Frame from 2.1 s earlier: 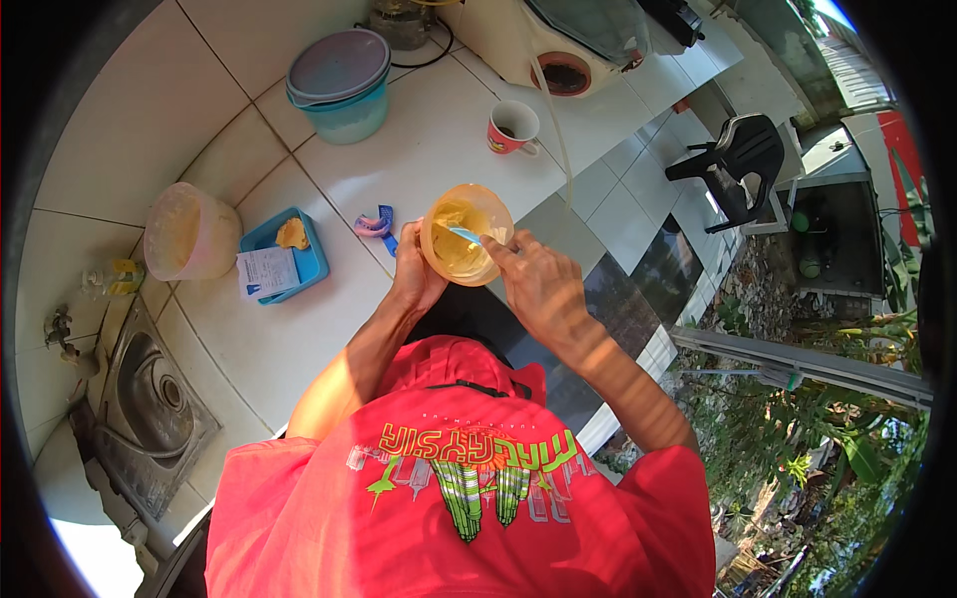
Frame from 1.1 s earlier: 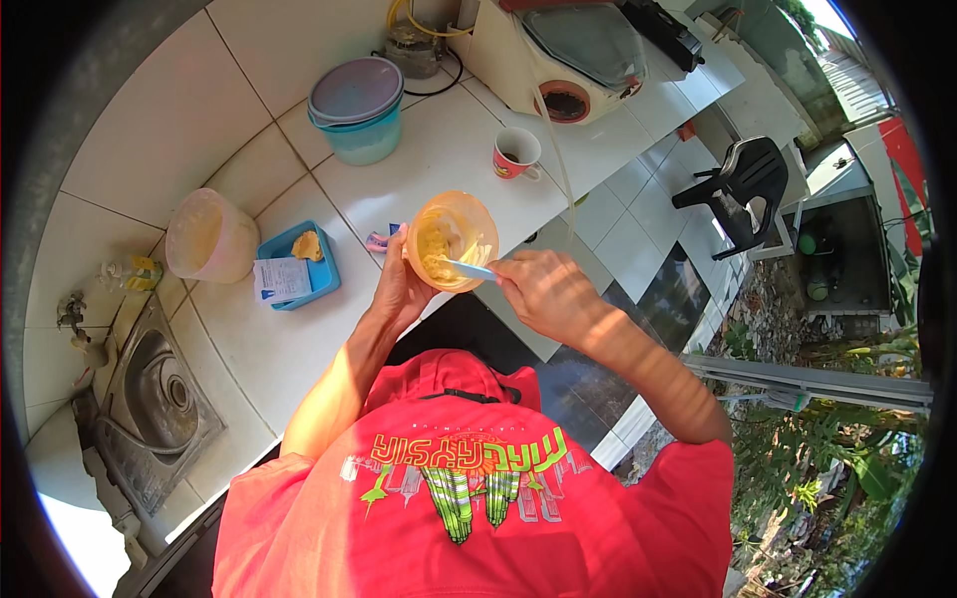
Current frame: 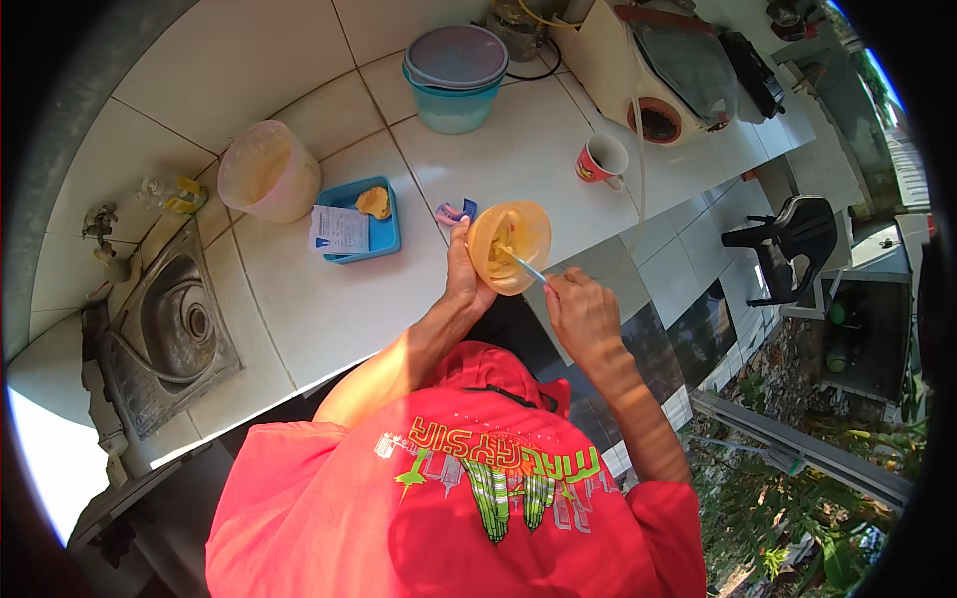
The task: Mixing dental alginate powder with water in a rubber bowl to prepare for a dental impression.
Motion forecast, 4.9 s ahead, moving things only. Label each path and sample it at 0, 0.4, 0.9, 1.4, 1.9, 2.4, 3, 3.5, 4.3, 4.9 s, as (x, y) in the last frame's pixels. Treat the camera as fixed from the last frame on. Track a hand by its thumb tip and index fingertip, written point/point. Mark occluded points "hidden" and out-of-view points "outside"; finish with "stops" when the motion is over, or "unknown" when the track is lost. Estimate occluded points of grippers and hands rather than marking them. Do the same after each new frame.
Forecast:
orange rubber mixing bowl: (508, 247) (517, 250) (519, 253) (536, 283) (524, 275) (521, 277) (520, 293) (511, 257) (521, 255) (551, 273)
light blue spatula: (528, 268) (515, 262) (520, 258) (544, 278) (536, 271) (536, 271) (554, 267) (515, 281) (547, 268) (547, 317)
left hand: (469, 220)/(499, 215) (478, 223)/(508, 216) (483, 227)/(513, 221) (496, 253)/(521, 251) (485, 246)/(506, 242) (480, 238)/(505, 245) (497, 242)/(528, 266) (472, 216)/(511, 214) (484, 227)/(513, 222) (522, 241)/(541, 246)
right hand: (548, 282)/(552, 274) (551, 288)/(549, 278) (554, 279)/(553, 266) (561, 302)/(560, 291) (549, 300)/(547, 287) (559, 291)/(552, 277) (578, 271)/(576, 263) (553, 297)/(542, 274) (552, 291)/(555, 285) (569, 315)/(569, 320)

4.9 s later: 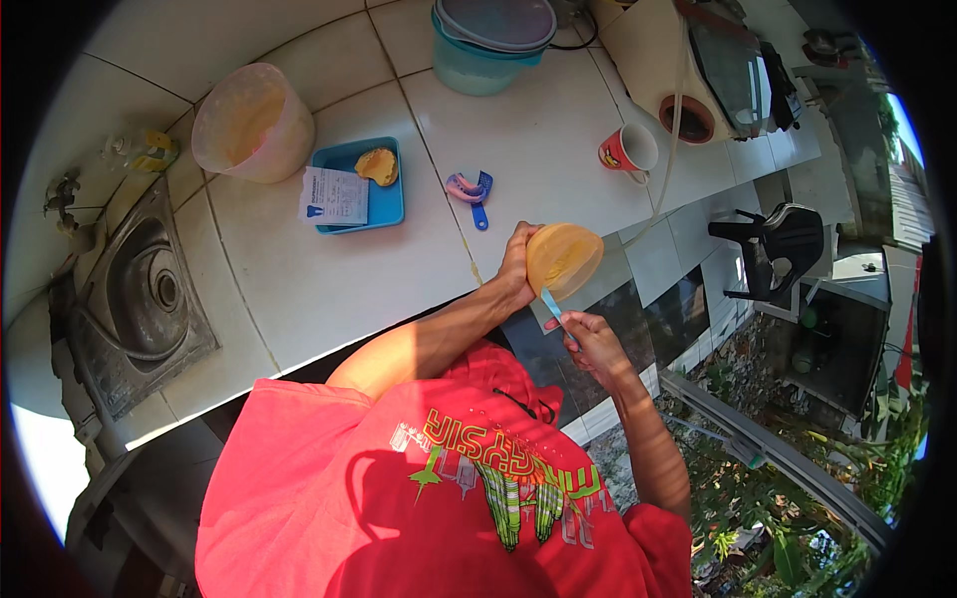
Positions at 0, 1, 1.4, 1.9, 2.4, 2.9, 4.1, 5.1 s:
orange rubber mixing bowl: (564, 262) (555, 267) (570, 267) (568, 263) (563, 263) (526, 252) (300, 289) (442, 254)
light blue spatula: (552, 305) (547, 309) (589, 288) (553, 313) (562, 301) (541, 307) (358, 322) (458, 311)
left hand: (537, 224)/(557, 232) (527, 232)/(550, 236) (546, 233)/(558, 236) (546, 230)/(559, 235) (534, 227)/(549, 231) (492, 218)/(525, 219) (267, 267)/(306, 234) (393, 228)/(425, 217)
right hand: (576, 306)/(574, 310) (556, 326)/(551, 340) (583, 302)/(576, 309) (569, 318)/(562, 335) (581, 301)/(572, 311) (613, 262)/(602, 260) (370, 164)/(384, 166) (488, 313)/(477, 316)

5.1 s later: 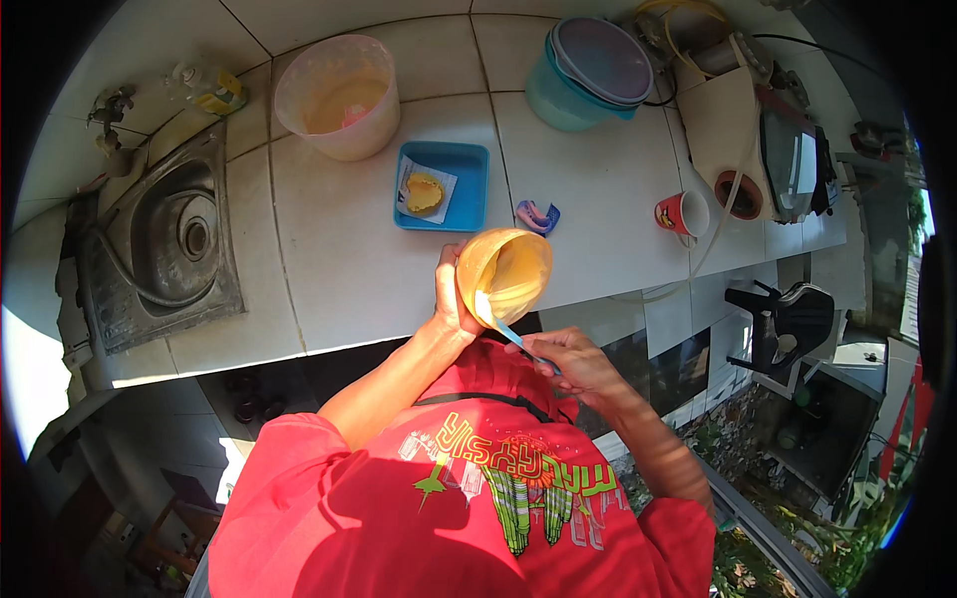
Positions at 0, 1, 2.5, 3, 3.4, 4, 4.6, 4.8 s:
orange rubber mixing bowl: (504, 275) (581, 279) (572, 326) (593, 273) (581, 271) (575, 273) (582, 286) (582, 292)
light blue spatula: (507, 332) (572, 336) (609, 321) (606, 306) (618, 274) (590, 299) (565, 333) (571, 332)
left hand: (462, 239)/(496, 236) (548, 238)/(576, 242) (577, 259)/(586, 293) (558, 217)/(597, 242) (555, 214)/(594, 234) (548, 221)/(586, 236) (552, 247)/(583, 251) (551, 254)/(582, 256)
right hand: (535, 340)/(523, 341) (591, 334)/(580, 348) (642, 342)/(622, 311) (645, 337)/(635, 317) (641, 318)/(637, 281) (615, 338)/(609, 304) (585, 337)/(583, 340) (578, 345)/(576, 349)

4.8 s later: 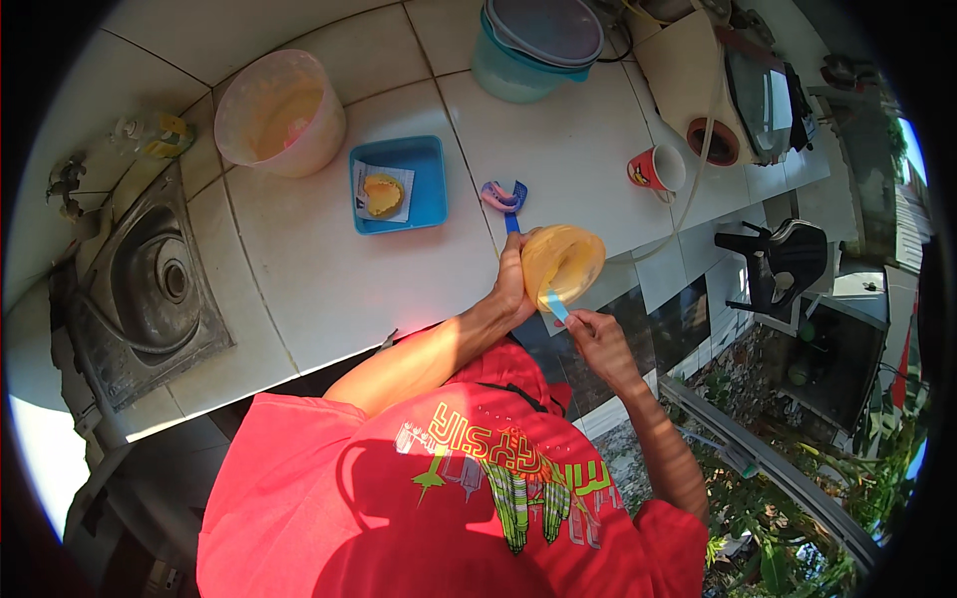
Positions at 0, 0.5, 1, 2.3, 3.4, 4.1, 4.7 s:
orange rubber mixing bowl: (562, 266) (553, 264) (552, 264) (544, 263) (523, 254) (533, 249) (527, 243)
light blue spatula: (558, 308) (561, 300) (569, 287) (547, 310) (538, 285) (572, 274) (547, 276)
left hand: (524, 233)/(556, 229) (520, 231)/(553, 231) (519, 232)/(552, 235) (510, 230)/(540, 231) (495, 216)/(538, 214) (496, 214)/(535, 213) (493, 203)/(539, 202)
right hand: (567, 321)/(566, 325) (576, 304)/(574, 308) (592, 294)/(593, 293) (558, 323)/(550, 338) (552, 290)/(553, 307) (581, 285)/(586, 292) (570, 307)/(570, 287)

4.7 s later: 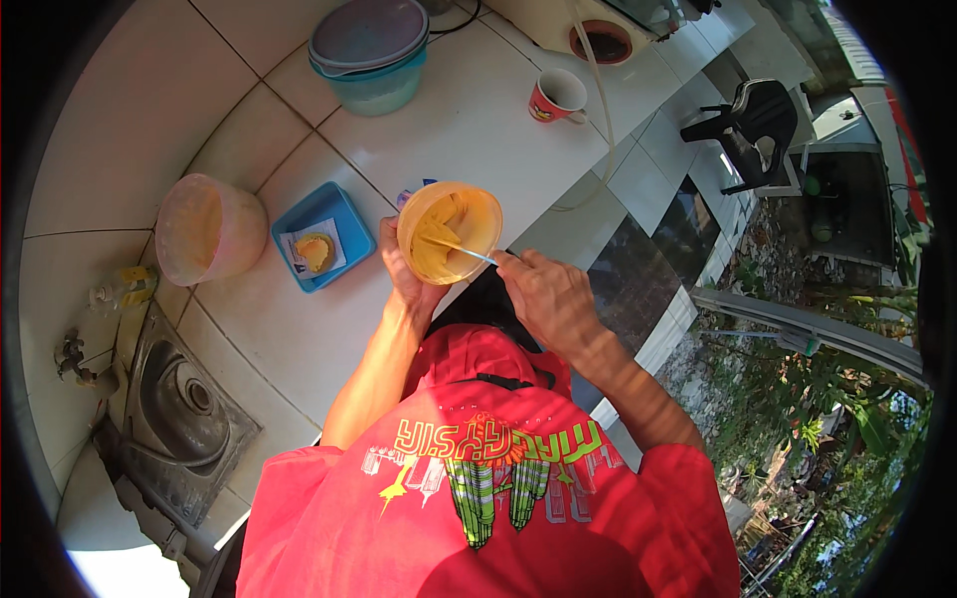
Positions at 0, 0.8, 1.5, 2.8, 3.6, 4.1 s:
orange rubber mixing bowl: (449, 232) (449, 228) (441, 219) (385, 415) (386, 414) (384, 373)
light blue spatula: (474, 254) (488, 282) (527, 265) (450, 188) (447, 192) (442, 276)
left hand: (399, 214)/(441, 190) (399, 211)/(434, 195) (364, 220)/(405, 171) (365, 436)/(364, 419) (364, 435)/(363, 417) (366, 400)/(363, 374)
right hand: (510, 273)/(502, 254) (509, 296)/(503, 290) (574, 287)/(563, 260) (473, 194)/(462, 181) (476, 196)/(461, 186) (478, 274)/(458, 266)

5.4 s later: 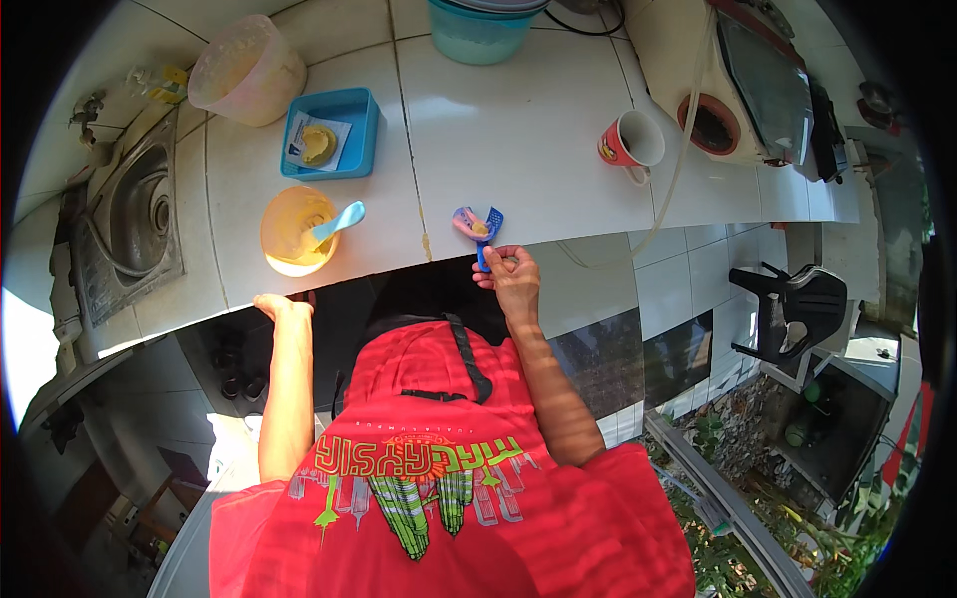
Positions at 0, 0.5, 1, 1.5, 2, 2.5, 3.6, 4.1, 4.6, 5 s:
blue dental impression tray with pink mold: (478, 227) (484, 242) (480, 245) (477, 247) (478, 247) (480, 249) (474, 255) stops
left hand: (265, 273)/(279, 270) (313, 300)/(297, 288) (296, 304)/(274, 291) (311, 307)/(293, 293) (326, 306)/(312, 285) (312, 311)/(298, 296) (314, 297)/(290, 281) (314, 299)/(294, 287) (316, 295)/(292, 281) (313, 285)/(281, 281)
right hand: (486, 248)/(491, 256) (480, 260)/(470, 262) (479, 261)/(471, 265) (479, 265)/(471, 268) (481, 266)/(473, 269) (481, 267)/(474, 270) (478, 274)/(471, 278) stops

